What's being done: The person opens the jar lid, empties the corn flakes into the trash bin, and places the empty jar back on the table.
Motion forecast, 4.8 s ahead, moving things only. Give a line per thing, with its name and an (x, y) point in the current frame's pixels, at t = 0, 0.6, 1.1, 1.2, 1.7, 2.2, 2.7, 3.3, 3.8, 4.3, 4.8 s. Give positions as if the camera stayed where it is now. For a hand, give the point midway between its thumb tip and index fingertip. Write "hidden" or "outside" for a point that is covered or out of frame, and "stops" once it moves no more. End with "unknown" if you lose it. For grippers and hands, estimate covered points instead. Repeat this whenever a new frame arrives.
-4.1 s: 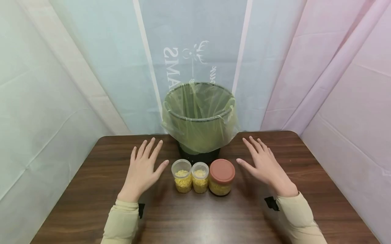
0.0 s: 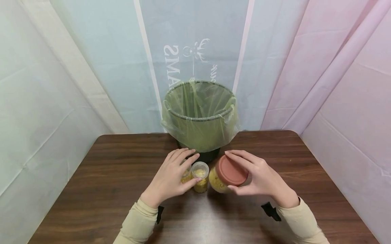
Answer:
large clear jar of corn flakes: (222, 178) (221, 172) (219, 168) (217, 169) (212, 167) (211, 167) (211, 167) stops
reddish-brown jar lid: (233, 169) (235, 164) (236, 161) (235, 161) (231, 160) stops
left hand: (202, 169) (207, 169) (211, 169) (212, 168) (213, 168) (213, 170) (212, 169) (213, 171) (213, 170) (215, 172) (216, 174)
right hand: (232, 171) (235, 166) (236, 163) (235, 162) (232, 160) (230, 156) (228, 158) (231, 147) (227, 144) (224, 150) (226, 153)

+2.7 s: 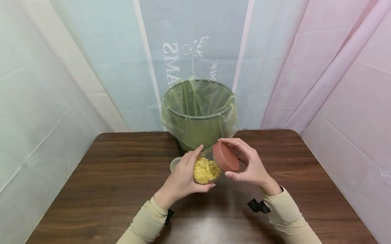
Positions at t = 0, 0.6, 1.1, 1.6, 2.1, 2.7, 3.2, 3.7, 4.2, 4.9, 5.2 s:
reddish-brown jar lid: (226, 157) (227, 157) (227, 157) (228, 157) (228, 158) (230, 161) (231, 165) (230, 164) (229, 159) stops
left hand: (211, 168) (211, 170) (212, 169) (214, 171) (214, 173) (214, 176) (214, 178) (213, 178) (213, 173) stops
right hand: (226, 157) (230, 146) (225, 143) (223, 149) (224, 151) (225, 156) (226, 162) (231, 147) (229, 148) (226, 150) (225, 153)

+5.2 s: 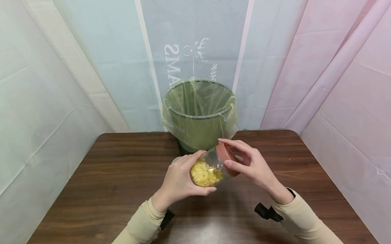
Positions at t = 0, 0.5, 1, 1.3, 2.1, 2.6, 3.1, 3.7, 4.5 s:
reddish-brown jar lid: (228, 159) (229, 162) (230, 162) (230, 159) (227, 154) (227, 154) (229, 156) (228, 153) (229, 150)
right hand: (226, 152) (227, 158) (229, 161) (231, 150) (228, 145) (228, 149) (230, 152) (229, 146) (228, 148)

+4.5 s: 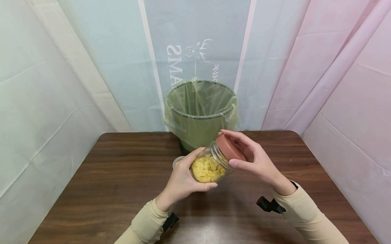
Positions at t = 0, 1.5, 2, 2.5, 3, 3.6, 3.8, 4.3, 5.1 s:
large clear jar of corn flakes: (211, 164) (193, 153) (179, 147) (172, 148) (171, 150) (169, 151) (168, 152) (167, 154) (166, 154)
reddish-brown jar lid: (231, 150) (245, 146) (250, 147) (253, 146) (257, 144) (258, 146) (258, 147) (259, 148) (258, 145)
left hand: (215, 168) (195, 159) (182, 153) (177, 151) (175, 154) (173, 155) (173, 156) (171, 158) (170, 158)
right hand: (230, 147) (246, 144) (250, 145) (254, 144) (258, 142) stops

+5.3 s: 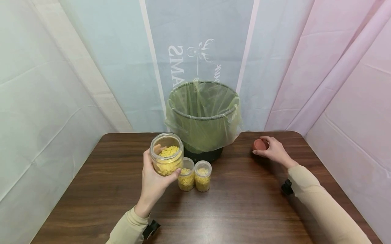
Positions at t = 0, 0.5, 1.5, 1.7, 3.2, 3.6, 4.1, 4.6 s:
reddish-brown jar lid: (260, 145) (260, 144) (260, 139) stops
right hand: (262, 144) (262, 143) (263, 138) (263, 137) (261, 137) (261, 136) (264, 132) (263, 129)

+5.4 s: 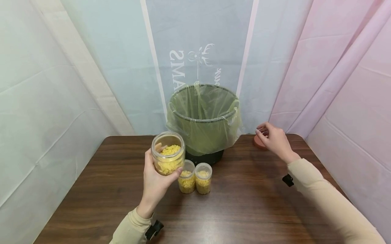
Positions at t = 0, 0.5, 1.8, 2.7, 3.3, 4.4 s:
large clear jar of corn flakes: (168, 155) (170, 150) (171, 142) (167, 134) (164, 122) (169, 100)
left hand: (173, 158) (174, 154) (175, 145) (170, 137) (165, 126) (167, 101)
right hand: (261, 130) (260, 129) (243, 110) (237, 108) stops

